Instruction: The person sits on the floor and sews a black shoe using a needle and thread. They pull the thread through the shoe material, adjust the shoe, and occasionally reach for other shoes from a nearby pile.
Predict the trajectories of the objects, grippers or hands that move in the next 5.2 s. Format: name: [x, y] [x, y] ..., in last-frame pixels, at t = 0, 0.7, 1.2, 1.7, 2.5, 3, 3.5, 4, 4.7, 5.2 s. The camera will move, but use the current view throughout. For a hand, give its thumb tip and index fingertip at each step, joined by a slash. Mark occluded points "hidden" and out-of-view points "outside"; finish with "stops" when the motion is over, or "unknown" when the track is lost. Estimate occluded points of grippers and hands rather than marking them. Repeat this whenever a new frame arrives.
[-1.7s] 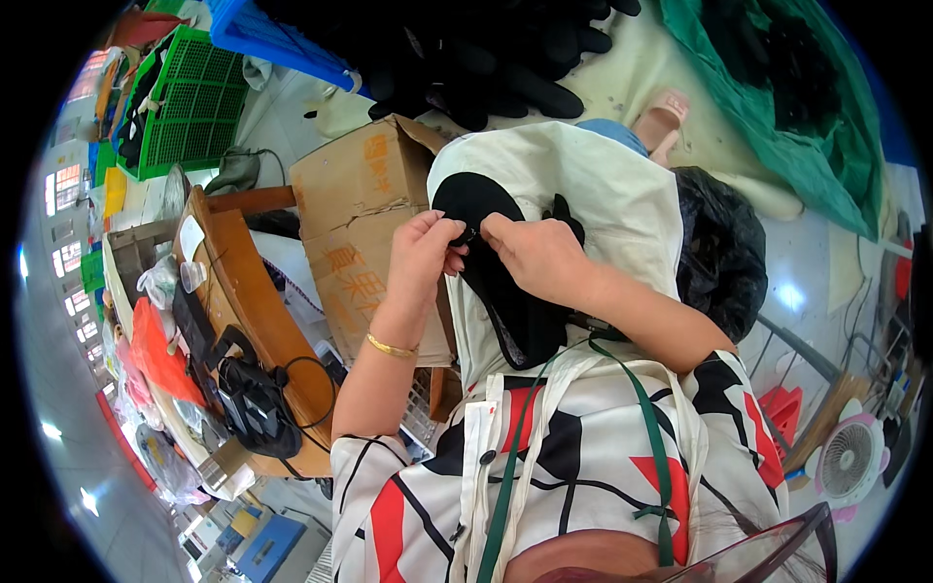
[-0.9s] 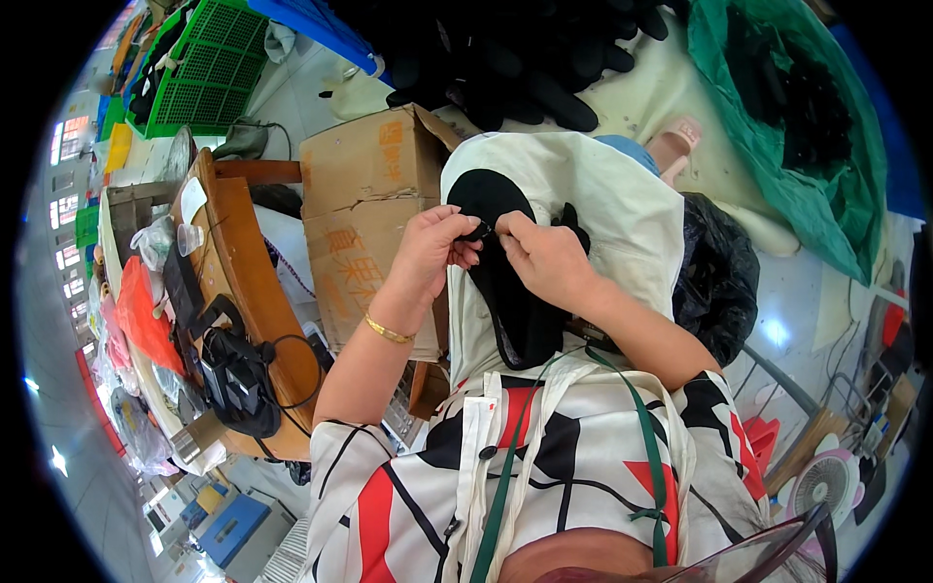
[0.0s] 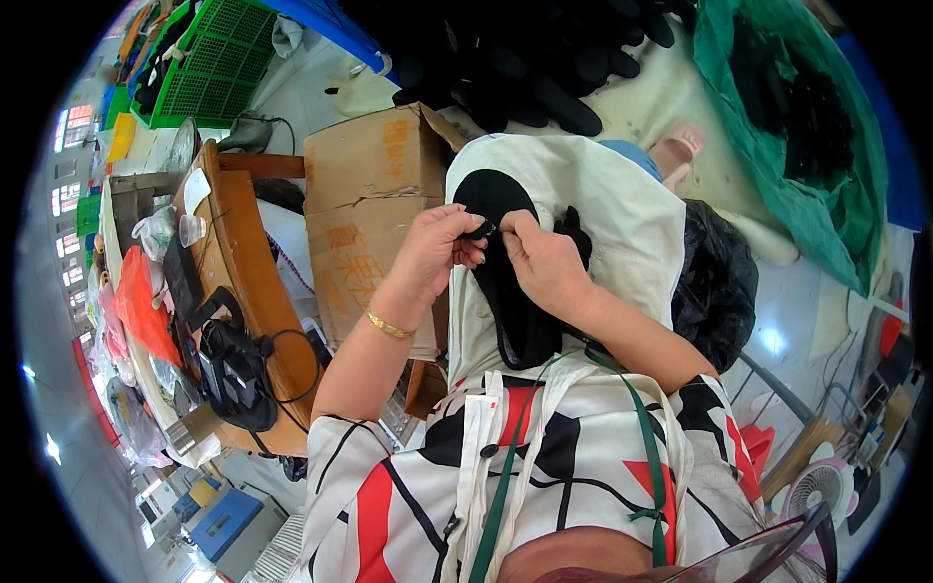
black fabric shoe: [512, 277] [510, 273] [508, 268] [512, 267] [513, 265] [513, 264] [515, 263] [514, 262] [500, 242] [534, 329]
sewing needle with black thread: [496, 229] [504, 178] [598, 188] [603, 205] [566, 262] [576, 242] [558, 254] [546, 250] hidden hidden
left hand: [475, 216]/[474, 225] [485, 216]/[481, 225] [487, 217]/[467, 235] [496, 239]/[472, 217] [472, 240]/[471, 223] [485, 227]/[486, 211] [509, 244]/[525, 228] [487, 234]/[488, 199] [481, 202]/[489, 175] [546, 274]/[564, 254]
right hand: [509, 236]/[511, 228] [507, 161]/[505, 175] [605, 181]/[598, 192] [601, 213]/[600, 210] [568, 268]/[589, 276] [576, 247]/[594, 255] [559, 266]/[586, 269] [544, 260]/[572, 267] [547, 270]/[571, 282] [613, 334]/[629, 339]

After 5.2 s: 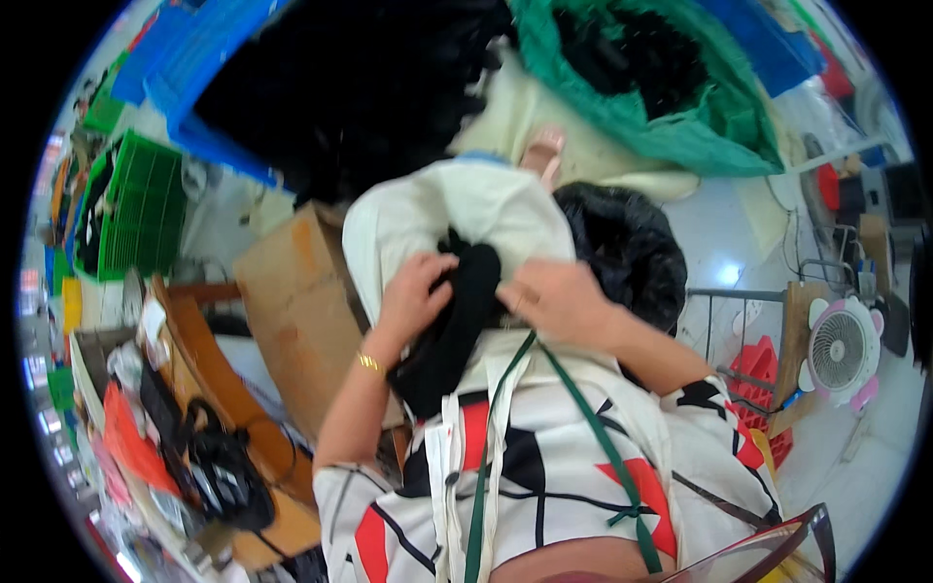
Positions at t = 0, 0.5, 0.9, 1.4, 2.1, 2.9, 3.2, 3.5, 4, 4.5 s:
sewing needle with black thread: hidden [487, 324] [451, 278] [434, 269] [465, 235] [463, 339] [448, 276] [442, 277] [444, 250] [453, 240]
left hand: [446, 286]/[452, 262] [468, 281]/[451, 293] [447, 289]/[440, 294] [443, 284]/[443, 285] [451, 282]/[431, 285] [463, 288]/[451, 295] [439, 282]/[439, 291] [434, 276]/[434, 280] [436, 276]/[438, 279] [448, 278]/[446, 273]
right hand: [508, 296]/[529, 296] [494, 323]/[490, 321] [465, 275]/[465, 271] [445, 276]/[445, 270] [475, 245]/[478, 241] [480, 345]/[477, 337] [465, 275]/[466, 273] [465, 274]/[460, 269] [456, 262]/[454, 257] [464, 250]/[466, 247]

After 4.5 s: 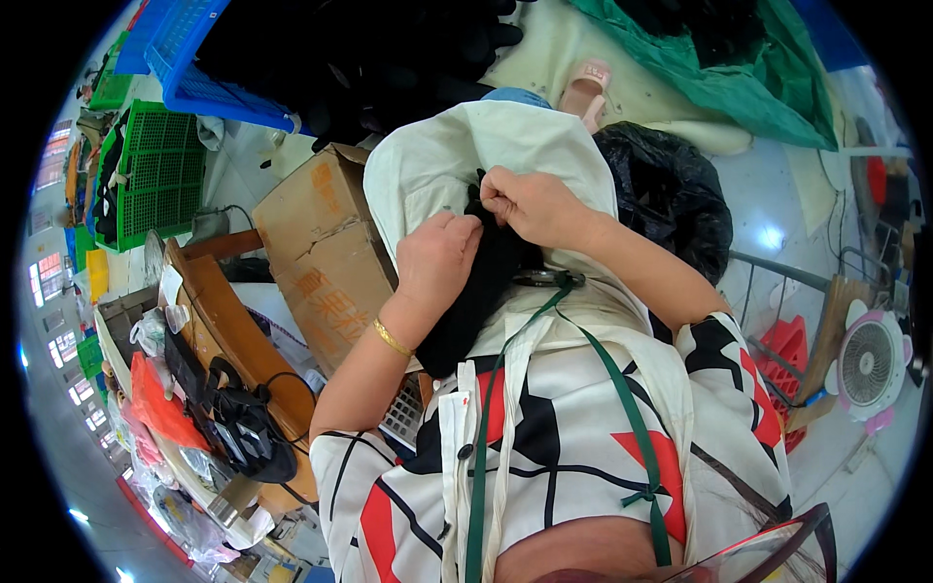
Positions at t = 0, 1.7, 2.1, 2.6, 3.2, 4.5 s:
metal thread snips on green ribbon: [542, 277] [503, 228] [499, 228] [496, 237] [505, 256] [531, 261]
left hand: [476, 231]/[474, 226] [476, 216]/[478, 221] [477, 217]/[479, 222] [445, 213]/[447, 217] [446, 252]/[442, 221] [470, 234]/[473, 213]
right hand: [495, 202]/[497, 198] [508, 237]/[523, 224] [503, 234]/[520, 224] [488, 261]/[501, 236] [502, 262]/[509, 246] [503, 237]/[515, 235]

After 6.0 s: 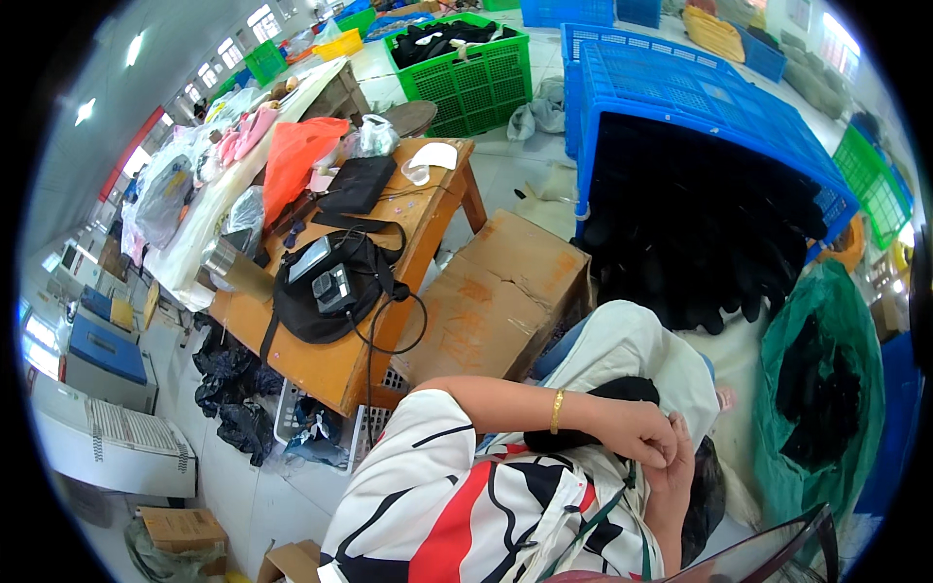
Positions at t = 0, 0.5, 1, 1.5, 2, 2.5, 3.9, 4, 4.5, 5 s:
black fabric shoe: [595, 408] [595, 408] [595, 408] [595, 408] [598, 409] [599, 404] [623, 390] [616, 388] [797, 415] hidden
sewing needle with black thread: hidden [677, 438] [676, 447] [701, 454] hidden hidden hidden hidden hidden hidden
left hand: [658, 465]/[655, 463] [663, 452]/[653, 450] [656, 433]/[652, 431] [641, 427]/[635, 425] [624, 419]/[615, 413] [613, 420]/[597, 407] [620, 402]/[620, 402] [615, 403]/[619, 404] [611, 384]/[615, 373] [596, 360]/[591, 339]
right hand: [679, 424]/[672, 415] [701, 433]/[699, 419] [708, 443]/[699, 442] [719, 452]/[713, 455] [782, 490]/[787, 483] [756, 473]/[756, 470] [640, 427]/[640, 426] [629, 430]/[634, 425] [789, 456]/[777, 440] [716, 468]/[711, 462]

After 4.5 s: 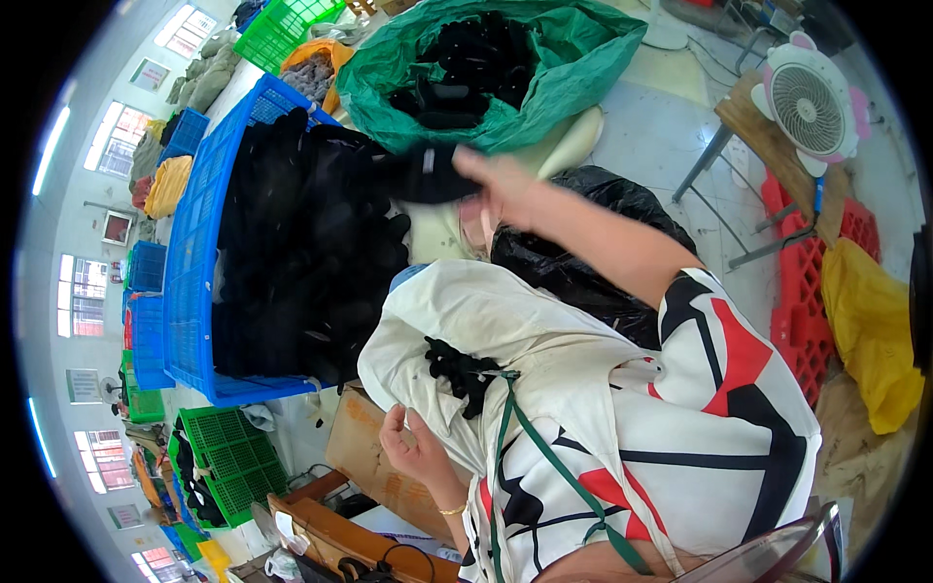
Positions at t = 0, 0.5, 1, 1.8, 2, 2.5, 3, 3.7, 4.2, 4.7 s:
sewing needle with black thread: hidden hidden [514, 263] [466, 310] [427, 357] hidden hidden [447, 375] [449, 384] [452, 389]
small black bow with rhinestone: hidden hidden hidden [427, 380] [406, 392] [414, 395] [438, 382] [445, 381] [451, 394] [453, 396]
left hand: [411, 416]/[401, 412] [412, 404]/[395, 410] [406, 414]/[403, 424] [421, 386]/[417, 392] [397, 406]/[400, 408] [409, 409]/[402, 398] [440, 391]/[419, 380] [455, 387]/[447, 379] [453, 398]/[442, 390] [455, 400]/[445, 390]
right hand: [457, 174]/[449, 188] [503, 243]/[498, 250] [521, 255]/[515, 261] [462, 300]/[468, 312] [429, 355]/[436, 357] [422, 387]/[413, 380] [438, 368]/[437, 366] [451, 369]/[444, 366] [459, 374]/[455, 376] [464, 375]/[456, 381]

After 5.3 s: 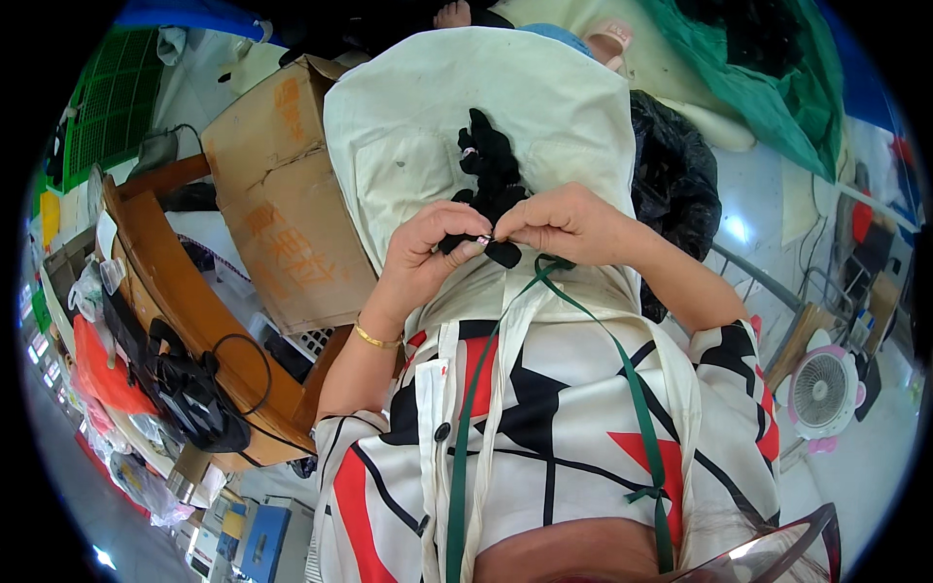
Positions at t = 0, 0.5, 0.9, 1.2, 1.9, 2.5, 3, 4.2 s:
sewing needle with black thread: [491, 239] [495, 242] [494, 245] [487, 232] [499, 280] hidden hidden hidden
small black bow with rhinestone: [481, 243] [488, 248] [490, 252] [472, 234] [462, 226] [468, 214] [455, 208] [552, 86]
left hand: [482, 248]/[483, 230] [485, 255]/[487, 240] [495, 257]/[495, 242] [482, 241]/[478, 227] [474, 228]/[472, 210] [473, 211]/[475, 202] [464, 209]/[465, 196] [294, 34]/[276, 56]
right hand: [517, 237]/[501, 233] [511, 247]/[505, 238] [500, 245]/[489, 220] [506, 239]/[503, 226] [516, 306]/[517, 303] [497, 206]/[501, 195] [486, 186]/[493, 187] [570, 90]/[572, 78]

